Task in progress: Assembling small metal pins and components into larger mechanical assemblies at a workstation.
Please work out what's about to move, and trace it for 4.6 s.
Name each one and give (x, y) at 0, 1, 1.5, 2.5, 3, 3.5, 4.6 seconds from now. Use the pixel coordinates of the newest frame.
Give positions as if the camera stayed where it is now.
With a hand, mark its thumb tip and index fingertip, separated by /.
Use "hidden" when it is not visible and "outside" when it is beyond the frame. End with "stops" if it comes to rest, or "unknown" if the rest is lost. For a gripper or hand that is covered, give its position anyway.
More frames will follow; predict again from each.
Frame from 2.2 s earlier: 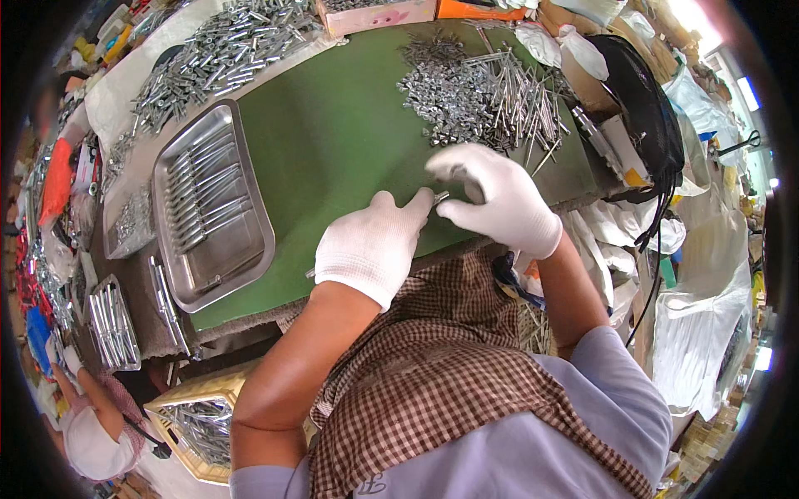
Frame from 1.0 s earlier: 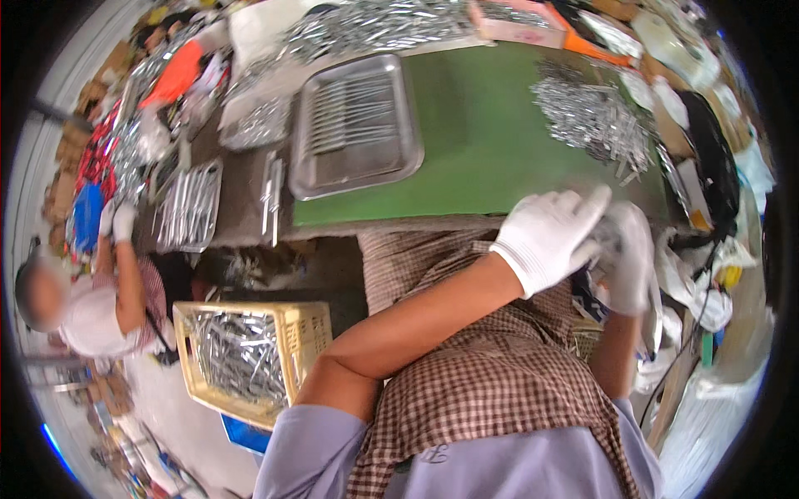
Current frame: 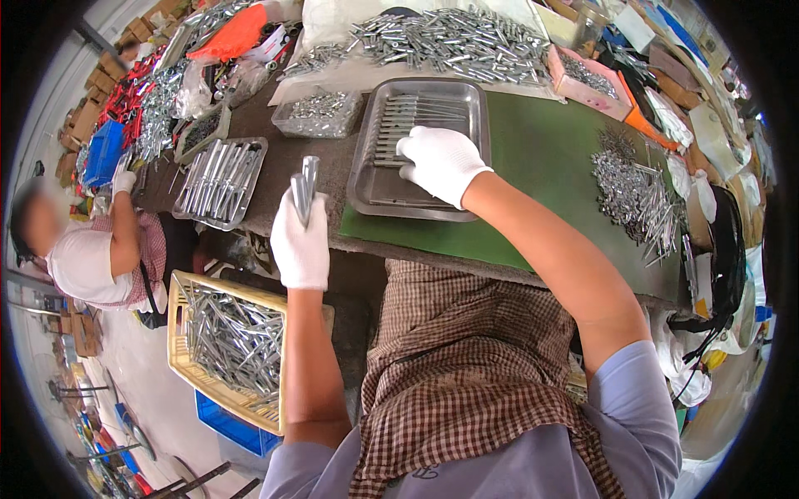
silver metal tube housing: (308, 185) (473, 259) (483, 265) (429, 273) (480, 259) (494, 287) (549, 260)
silver metal tube housing: (298, 197) (441, 270) (449, 274) (399, 281) (449, 272) (480, 292) (511, 268)
metal plunger rod with spring: (395, 162) (519, 213) (517, 232) hidden hidden hidden hidden
metal plunger rod with spring: hidden (408, 163) (408, 163) (400, 155) (493, 204) (517, 272) hidden
small metal hand tool: hidden (545, 232) (536, 260) (543, 239) (546, 226) (546, 286) (591, 262)
left hand: (315, 202)/(304, 186) (468, 282)/(456, 244) (476, 292)/(471, 260) (426, 290)/(426, 261) (471, 287)/(461, 258) (504, 305)/(503, 272) (540, 289)/(531, 252)
right hand: (405, 164)/(413, 158) (511, 233)/(508, 219) (511, 251)/(505, 236) (407, 161)/(417, 152) (491, 223)/(481, 202) (523, 281)/(518, 268) (559, 270)/(557, 247)

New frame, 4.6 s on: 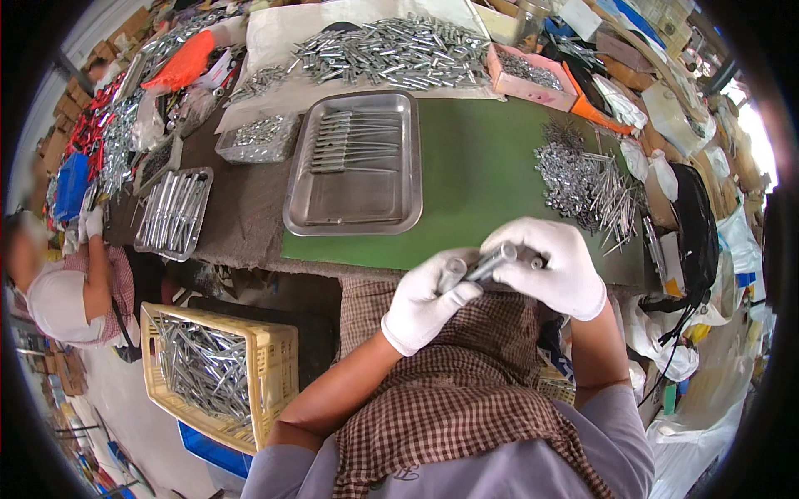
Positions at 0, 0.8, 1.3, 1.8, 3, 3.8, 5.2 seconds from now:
silver metal tube housing: (489, 263) (481, 171) stops
silver metal tube housing: (451, 276) (456, 243) (515, 252) (510, 250) (528, 248) (525, 249) (534, 259)
small metal hand tool: (532, 261) (533, 230) (558, 247) (557, 240) (581, 188) (555, 245) (574, 225)
left hand: (481, 293)/(472, 257) (454, 261)/(451, 236) (496, 263)/(513, 238) (499, 258)/(514, 239) (510, 255)/(517, 247) (513, 254)/(517, 243) (521, 264)/(525, 254)
right hand: (498, 273)/(493, 249) (526, 237)/(508, 224) (548, 244)/(538, 256) (547, 239)/(543, 259) (580, 195)/(583, 196) (546, 244)/(545, 235) (566, 228)/(573, 229)

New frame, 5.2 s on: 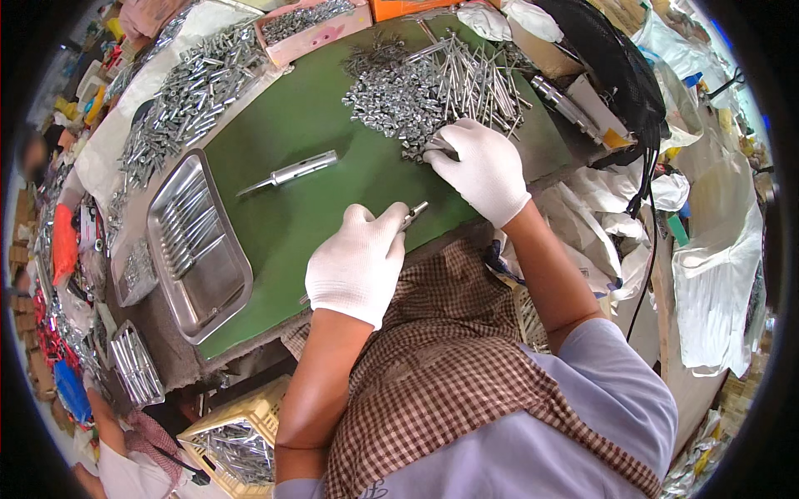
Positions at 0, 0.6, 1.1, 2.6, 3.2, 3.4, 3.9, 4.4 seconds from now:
silver metal tube housing: (296, 171) (296, 171) (296, 171) (296, 171) (326, 159) (342, 159) (392, 232) (387, 228)
silver metal tube housing: (408, 218) (406, 224) (407, 215) (319, 277) (586, 311) hidden hidden hidden
small metal hand tool: (442, 146) (441, 200) (433, 203) hidden hidden hidden (453, 201) (442, 193)
left hand: (396, 235)/(397, 220) (395, 237)/(395, 221) (399, 237)/(399, 215) (408, 221)/(392, 216) (330, 167)/(316, 142) (339, 172)/(325, 161) (390, 248)/(385, 215) (379, 244)/(385, 213)
right hand: (433, 155)/(444, 149) (427, 212)/(425, 201) (424, 215)/(434, 203) (469, 140)/(454, 189) (585, 268)/(576, 267) (572, 260)/(554, 254) (429, 207)/(424, 215) (420, 206)/(421, 205)

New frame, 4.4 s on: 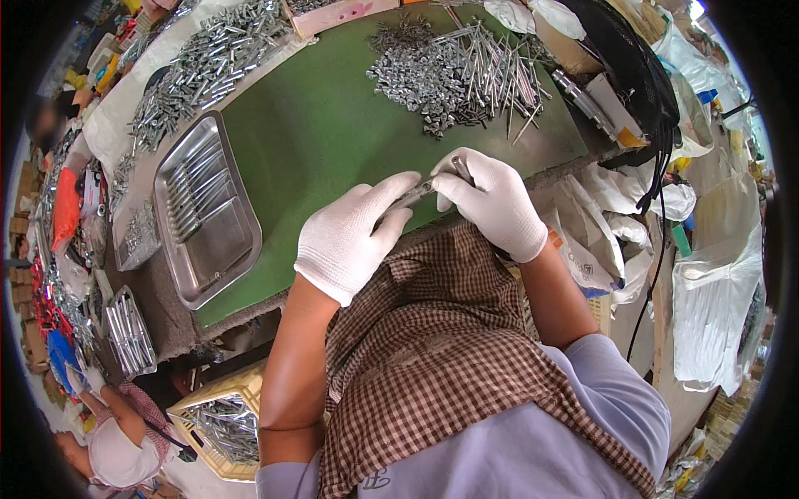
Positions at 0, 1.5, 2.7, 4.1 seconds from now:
silver metal tube housing: (406, 198) (465, 120) (470, 116) (464, 129)
small metal hand tool: (462, 170) (535, 111) (568, 108) hidden
left hand: (394, 216)/(402, 186) (481, 99)/(489, 104) (496, 115)/(495, 107) (463, 96)/(475, 112)
right hand: (439, 180)/(439, 181) (513, 109)/(520, 116) (550, 116)/(542, 107) (563, 238)/(565, 212)

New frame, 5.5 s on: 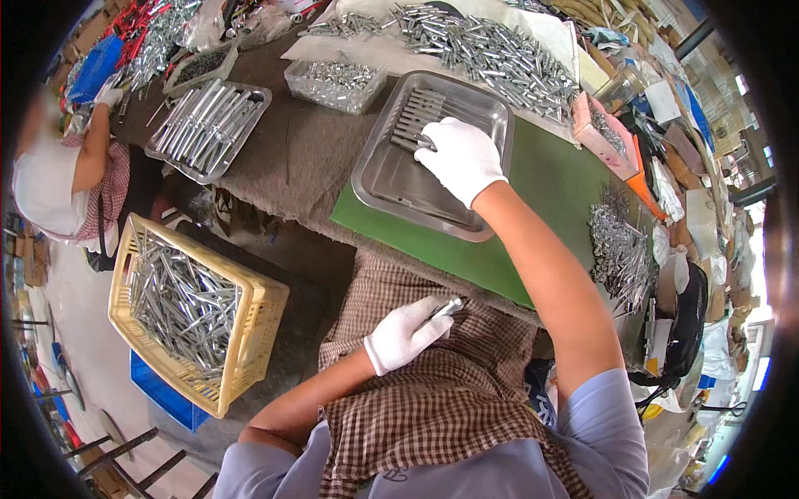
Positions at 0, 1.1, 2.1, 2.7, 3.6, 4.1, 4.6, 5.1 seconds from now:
silver metal tube housing: (446, 311) (489, 298) (512, 307) (511, 295) (553, 295) (552, 295) (561, 301) (561, 303)
metal plunger rod with spring: (418, 142) (546, 271) (534, 293) (536, 288) hidden hidden hidden hidden
small metal hand tool: hidden (576, 290) (557, 306) (569, 294) (604, 258) (572, 306) (601, 282) (585, 305)
left hand: (447, 319)/(451, 306) (493, 314)/(490, 281) (499, 319)/(521, 281) (498, 307)/(519, 280) (541, 296)/(547, 288) (545, 297)/(551, 287) (548, 305)/(552, 295) (550, 305)/(554, 295)
right hand: (421, 151)/(430, 144) (536, 287)/(550, 244) (524, 307)/(521, 294) (545, 289)/(540, 282) (602, 259)/(604, 258) (566, 305)/(571, 297) (595, 275)/(603, 280) (583, 304)/(585, 296)

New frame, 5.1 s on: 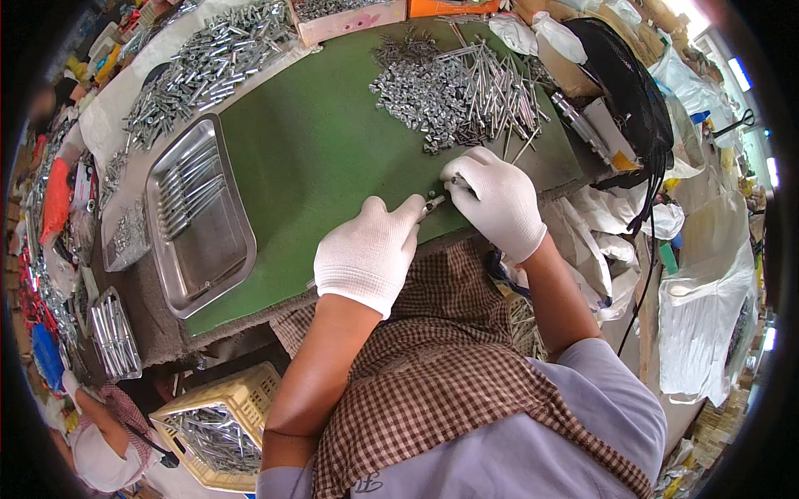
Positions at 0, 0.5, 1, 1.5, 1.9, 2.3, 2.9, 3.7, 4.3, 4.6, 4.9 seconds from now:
silver metal tube housing: (423, 212) (422, 218) (420, 219) (424, 212) (425, 213) (317, 231) (458, 251) (381, 213) (403, 220) (410, 222) (411, 243)
small metal hand tool: (462, 183) (461, 197) (460, 211) (460, 194) (474, 164) (478, 161) (512, 245) (529, 166) (458, 259) (454, 259) hidden
thin metal pin: hidden hidden hidden hidden hidden hidden hidden hidden (419, 232) (428, 235) (424, 256)
left hand: (410, 228)/(409, 212) (409, 230)/(410, 212) (409, 230)/(409, 214) (408, 232)/(415, 208) (408, 233)/(414, 213) (414, 214)/(398, 208) (468, 268)/(463, 249) (387, 235)/(390, 207) (413, 237)/(397, 197) (419, 237)/(399, 207) (406, 246)/(412, 266)
right hand: (460, 184)/(451, 176) (452, 197)/(444, 193) (447, 212)/(446, 204) (440, 213)/(439, 193) (492, 131)/(461, 178) (485, 130)/(466, 176) (484, 235)/(489, 242) (518, 167)/(516, 159) (436, 248)/(433, 234) (441, 252)/(445, 241) (431, 257)/(439, 250)

